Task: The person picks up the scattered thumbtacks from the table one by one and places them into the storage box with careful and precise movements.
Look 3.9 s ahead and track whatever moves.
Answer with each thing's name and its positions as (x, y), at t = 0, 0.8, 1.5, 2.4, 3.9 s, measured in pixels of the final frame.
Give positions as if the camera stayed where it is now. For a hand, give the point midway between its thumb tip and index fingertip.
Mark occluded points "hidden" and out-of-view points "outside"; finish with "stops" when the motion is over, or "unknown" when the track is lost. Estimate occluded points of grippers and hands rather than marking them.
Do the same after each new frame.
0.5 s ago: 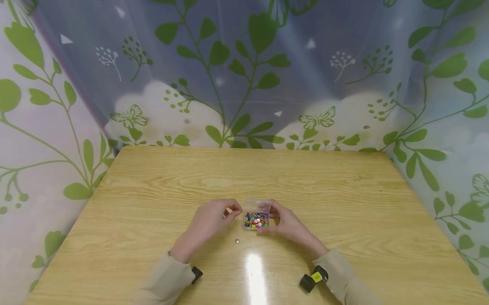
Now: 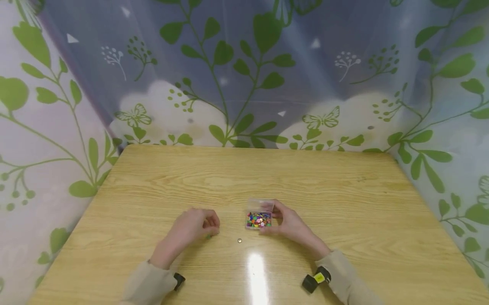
silver thumbtack: (218, 231) (228, 217) (253, 209) hidden hidden
green thumbtack: (210, 236) hidden hidden (213, 235) (251, 212)
left hand: (219, 225) (229, 214) (252, 206) (215, 229) (250, 208)

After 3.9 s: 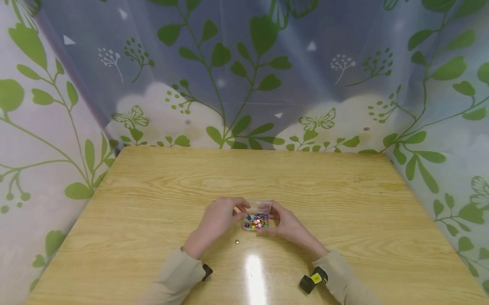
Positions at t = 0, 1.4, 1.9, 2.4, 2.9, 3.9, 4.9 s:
metal thumbtack: hidden (215, 232) (243, 221) (252, 212) hidden hidden hidden
left hand: (247, 209) (218, 226) (243, 217) (251, 209) (240, 204) (239, 211) (239, 236)

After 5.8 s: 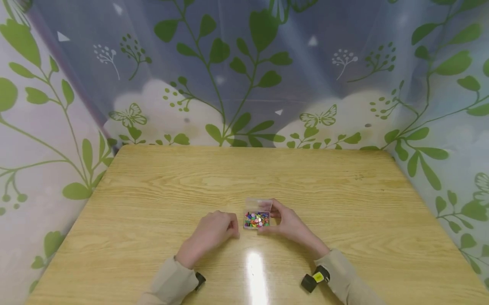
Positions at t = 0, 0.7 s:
shiny gold thumbtack: (236, 236) (253, 221)
left hand: (239, 229) (251, 220)

